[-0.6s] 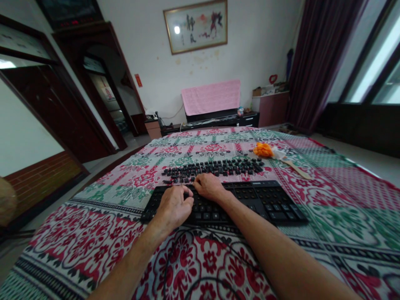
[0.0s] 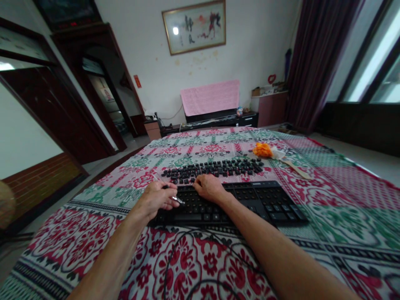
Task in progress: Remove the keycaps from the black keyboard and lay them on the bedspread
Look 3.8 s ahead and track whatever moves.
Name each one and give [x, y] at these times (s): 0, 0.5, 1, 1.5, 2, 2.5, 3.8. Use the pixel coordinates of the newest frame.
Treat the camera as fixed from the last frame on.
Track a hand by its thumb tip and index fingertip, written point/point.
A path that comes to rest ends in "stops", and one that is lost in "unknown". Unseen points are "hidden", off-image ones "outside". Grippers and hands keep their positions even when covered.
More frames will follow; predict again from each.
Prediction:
keycap puller tool: [168, 189] [168, 182] [169, 179] [164, 178] [162, 177] [163, 178] [192, 195]
black keycap: hidden [180, 190] [183, 183] [204, 173] [201, 180] [200, 179] hidden
left hand: [181, 191]/[179, 188] [178, 184]/[177, 181] [181, 178]/[180, 178] [175, 174]/[173, 174] [174, 173]/[172, 173] [175, 173]/[173, 174] [196, 200]/[199, 199]
right hand: [196, 183]/[197, 186] [183, 198]/[183, 195] [188, 186]/[184, 184] [205, 174]/[204, 175] [204, 181]/[202, 181] [202, 178]/[201, 179] [205, 185]/[205, 188]

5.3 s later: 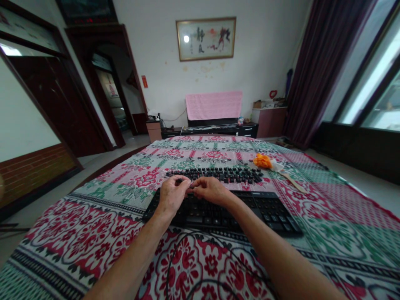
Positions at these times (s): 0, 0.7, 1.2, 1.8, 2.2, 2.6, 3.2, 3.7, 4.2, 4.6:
keycap puller tool: [179, 182] [176, 181] [175, 180] [176, 181] [177, 182] [185, 187] [197, 196] [198, 197] [182, 190] [182, 184]
black keycap: [191, 187] [212, 182] [207, 184] [208, 184] hidden hidden hidden hidden hidden hidden
left hand: [190, 181]/[188, 180] [189, 179]/[185, 179] [187, 178]/[184, 178] [188, 180]/[186, 180] [190, 181]/[188, 181] [196, 190]/[194, 189] [204, 201]/[204, 203] [203, 203]/[205, 201] [195, 195]/[192, 191] [194, 187]/[191, 184]
right hand: [195, 191]/[192, 190] [213, 182]/[211, 181] [208, 183]/[208, 184] [211, 185]/[210, 186] [211, 184]/[208, 183] [211, 184]/[211, 187] [207, 193]/[207, 193] [204, 194]/[207, 195] [204, 195]/[206, 193] [202, 200]/[195, 195]

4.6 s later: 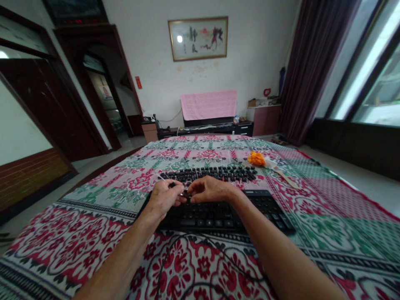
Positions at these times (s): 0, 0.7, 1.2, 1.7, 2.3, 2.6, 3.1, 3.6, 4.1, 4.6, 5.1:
keycap puller tool: [173, 185] [172, 183] [173, 184] [174, 185] [178, 188] [187, 194] [197, 200] [191, 198] [190, 196] [193, 198] [196, 199]
black keycap: [187, 194] [210, 176] [206, 184] [206, 183] hidden hidden hidden hidden hidden hidden hidden
left hand: [185, 187]/[183, 185] [186, 181]/[182, 181] [186, 182]/[183, 182] [187, 183]/[185, 183] [191, 188]/[190, 188] [198, 197]/[197, 196] [203, 205]/[205, 203] [200, 205]/[200, 199] [199, 203]/[197, 197] [204, 207]/[207, 203] [199, 207]/[202, 205]
right hand: [194, 201]/[188, 196] [210, 180]/[208, 178] [208, 186]/[206, 185] [210, 183]/[206, 182] [211, 182]/[207, 183] [203, 189]/[204, 193] [202, 190]/[203, 194] [201, 193]/[201, 195] [201, 193]/[201, 194] [202, 193]/[202, 195] [201, 195]/[201, 198]

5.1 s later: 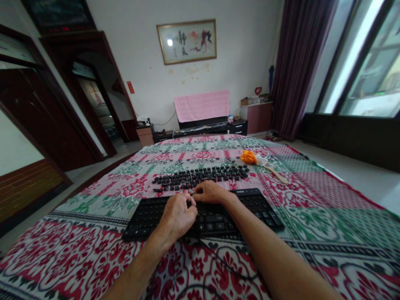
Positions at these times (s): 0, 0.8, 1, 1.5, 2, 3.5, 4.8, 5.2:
keycap puller tool: [189, 202] [189, 203] [189, 204] [179, 199] [179, 199] hidden hidden [175, 176]
black keycap: hidden hidden hidden hidden hidden [256, 268] [197, 172] [208, 181]
left hand: [192, 209]/[195, 207] [202, 221]/[206, 218] [193, 212]/[196, 212] [187, 208]/[187, 201] [186, 207]/[187, 200] outside/[258, 289] [193, 173]/[193, 178] [178, 185]/[183, 175]
right hand: [194, 197]/[195, 199] [193, 197]/[195, 199] [193, 198]/[195, 199] [193, 197]/[195, 199] [193, 200]/[192, 199] [268, 287]/[265, 282] [200, 176]/[199, 174] [212, 185]/[209, 183]

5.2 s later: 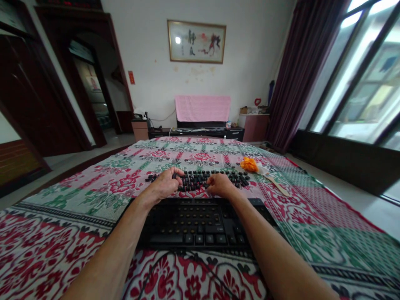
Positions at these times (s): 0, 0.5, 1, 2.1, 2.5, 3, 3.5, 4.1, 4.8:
keycap puller tool: [174, 176] [165, 170] [164, 168] [167, 169] [168, 169] stops
left hand: [177, 186]/[183, 176] [170, 177]/[172, 168] [168, 175]/[169, 166] [170, 177]/[173, 167] [171, 177]/[173, 168] stops
right hand: [211, 190]/[208, 187] [211, 192]/[208, 193] [208, 191]/[205, 190] [215, 179]/[210, 179] [208, 186]/[197, 184] [208, 186]/[196, 185] [216, 177]/[210, 176] [205, 190]/[202, 189] [202, 188]/[200, 186]

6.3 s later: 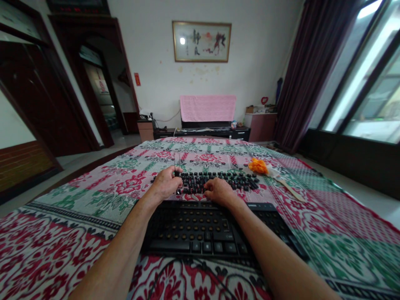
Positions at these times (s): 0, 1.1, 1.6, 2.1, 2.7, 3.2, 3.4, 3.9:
right hand: [208, 193]/[205, 190] [211, 192]/[211, 192] [212, 195]/[209, 192] [226, 182]/[220, 183] [218, 192]/[212, 196] [218, 190]/[213, 195] [223, 182]/[218, 184] [228, 190]/[222, 193]

